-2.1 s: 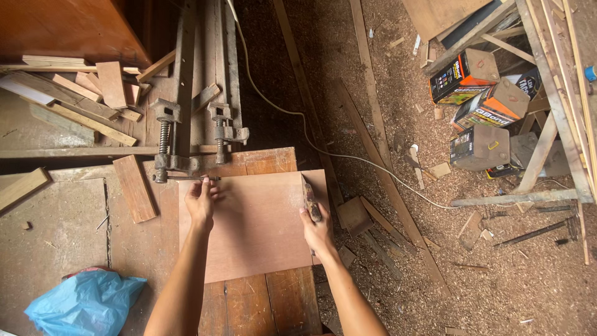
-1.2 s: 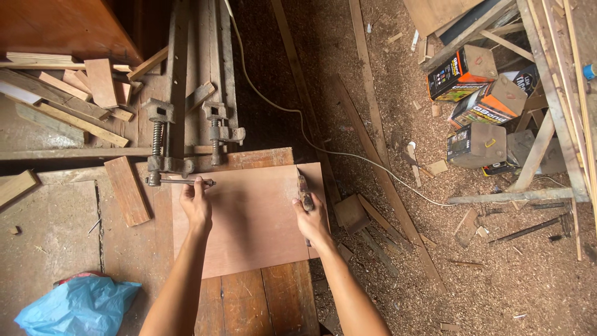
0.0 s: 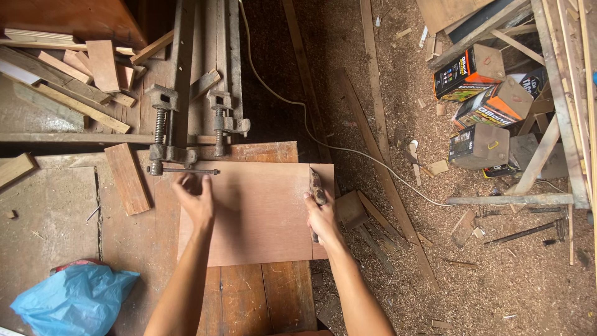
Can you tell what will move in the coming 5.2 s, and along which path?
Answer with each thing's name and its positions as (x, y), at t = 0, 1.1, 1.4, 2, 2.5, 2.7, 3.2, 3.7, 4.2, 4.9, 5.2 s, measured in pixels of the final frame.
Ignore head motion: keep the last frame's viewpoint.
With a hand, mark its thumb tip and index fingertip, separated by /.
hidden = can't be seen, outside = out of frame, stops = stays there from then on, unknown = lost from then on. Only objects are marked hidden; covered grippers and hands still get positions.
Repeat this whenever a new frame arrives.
plywood sheet: (257, 213) (256, 212) (252, 207) (251, 208) (251, 211) (250, 211) (249, 207) (252, 202) stops
hand saw with wooden handle: (316, 189) (315, 186) (309, 179) (312, 180) (311, 181) (311, 182) (309, 174) (309, 168) (310, 169) (311, 167) (313, 164)
left hand: (204, 178)/(188, 175) (185, 166)/(172, 162) (188, 168)/(176, 162) (228, 174)/(219, 163) (233, 151)/(215, 156) (230, 153)/(215, 154) (229, 149)/(218, 164) (232, 161)/(214, 141) (268, 258)/(249, 213) (264, 251)/(255, 214) (262, 252)/(253, 214)
right hand: (305, 198)/(307, 199) (303, 194)/(304, 197) (298, 186)/(300, 189) (302, 188)/(302, 189) (300, 189)/(304, 192) (298, 189)/(302, 192) (298, 180)/(300, 184) (297, 174)/(301, 177) (299, 173)/(302, 177) (301, 171)/(302, 175) (303, 170)/(305, 175)

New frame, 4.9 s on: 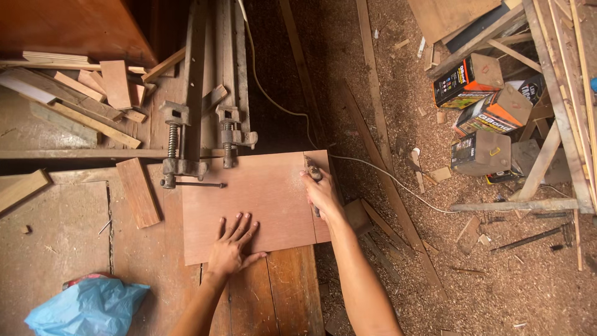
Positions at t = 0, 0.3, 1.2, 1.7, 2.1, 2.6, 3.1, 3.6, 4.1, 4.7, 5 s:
hand saw with wooden handle: (312, 172) (314, 169) (316, 175) (316, 177) (306, 182) (310, 188) (309, 191) (310, 206) (310, 197) (309, 181) (307, 190)
left hand: (266, 256)/(257, 219) (264, 256)/(256, 219) (251, 229)/(244, 214) (259, 202)/(257, 179) (265, 199)/(260, 175) (272, 207)/(272, 184) (272, 208)/(271, 184) (275, 207)/(274, 183) (272, 209)/(269, 184) (273, 209)/(271, 182) (273, 203)/(269, 179)
right hand: (302, 176)/(304, 180) (305, 175)/(307, 180) (304, 178)/(307, 181) (309, 187)/(311, 194) (299, 210)/(300, 215) (304, 213)/(306, 221) (304, 214)/(306, 226) (304, 234)/(306, 245) (307, 231)/(311, 243) (305, 202)/(305, 210) (303, 213)/(305, 218)

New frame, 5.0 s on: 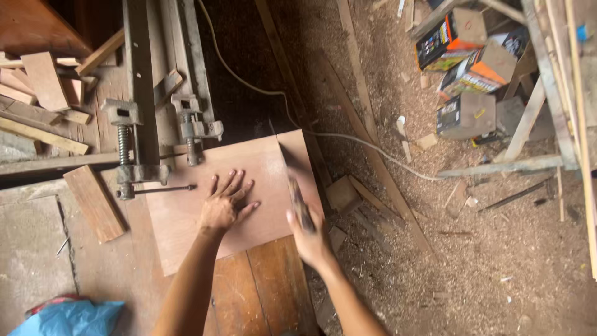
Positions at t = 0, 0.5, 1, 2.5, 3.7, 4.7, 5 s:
hand saw with wooden handle: (293, 187) (286, 169) (296, 186) (281, 167) (287, 172) (303, 215) (302, 200)
right hand: (292, 212)/(294, 216) (281, 189)/(286, 198) (297, 214)/(300, 225) (277, 190)/(285, 200) (284, 193)/(288, 204) (303, 252)/(307, 259) (307, 233)/(313, 243)

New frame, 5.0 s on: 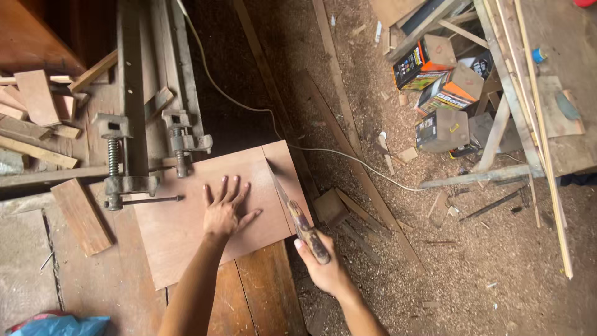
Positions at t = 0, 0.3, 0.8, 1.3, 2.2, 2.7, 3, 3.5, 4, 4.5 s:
hand saw with wooden handle: (293, 209) (291, 201) (293, 212) (289, 205) (296, 209) (289, 198) (286, 192) (287, 205) (292, 214) (289, 204)
right hand: (297, 240)/(303, 251) (294, 232)/(301, 246) (294, 249)/(297, 260) (286, 234)/(292, 246) (300, 241)/(304, 255) (288, 224)/(292, 235) (287, 210)/(288, 208) (289, 232)/(295, 244) (296, 247)/(300, 259) (290, 235)/(292, 245)

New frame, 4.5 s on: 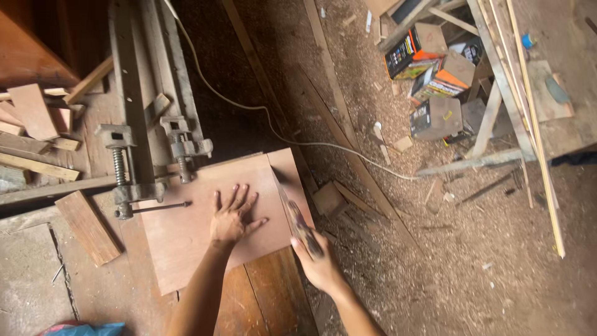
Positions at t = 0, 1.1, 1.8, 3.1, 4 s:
hand saw with wooden handle: (292, 208) (279, 181) (278, 180) (291, 197) (282, 194)
right hand: (295, 239)/(298, 249) (276, 199)/(281, 206) (275, 196)/(278, 205) (291, 215)/(293, 226) (281, 210)/(287, 219)

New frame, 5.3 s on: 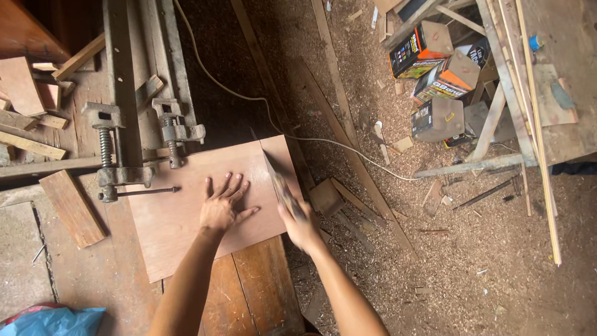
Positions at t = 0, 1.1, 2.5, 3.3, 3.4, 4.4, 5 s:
hand saw with wooden handle: (280, 186) (285, 203) (277, 179) (276, 176) (272, 174) (275, 172) (276, 169)
left hand: (260, 213)/(248, 181) (258, 209)/(244, 178) (259, 219)/(247, 190) (261, 216)/(247, 187) (261, 215)/(246, 186) (250, 202)/(229, 172) (266, 234)/(271, 205)
right hand: (282, 208)/(288, 221) (287, 235)/(294, 248) (270, 193)/(272, 198) (267, 183)/(269, 192) (265, 183)/(267, 192) (266, 181)/(270, 188) (267, 179)/(270, 187)

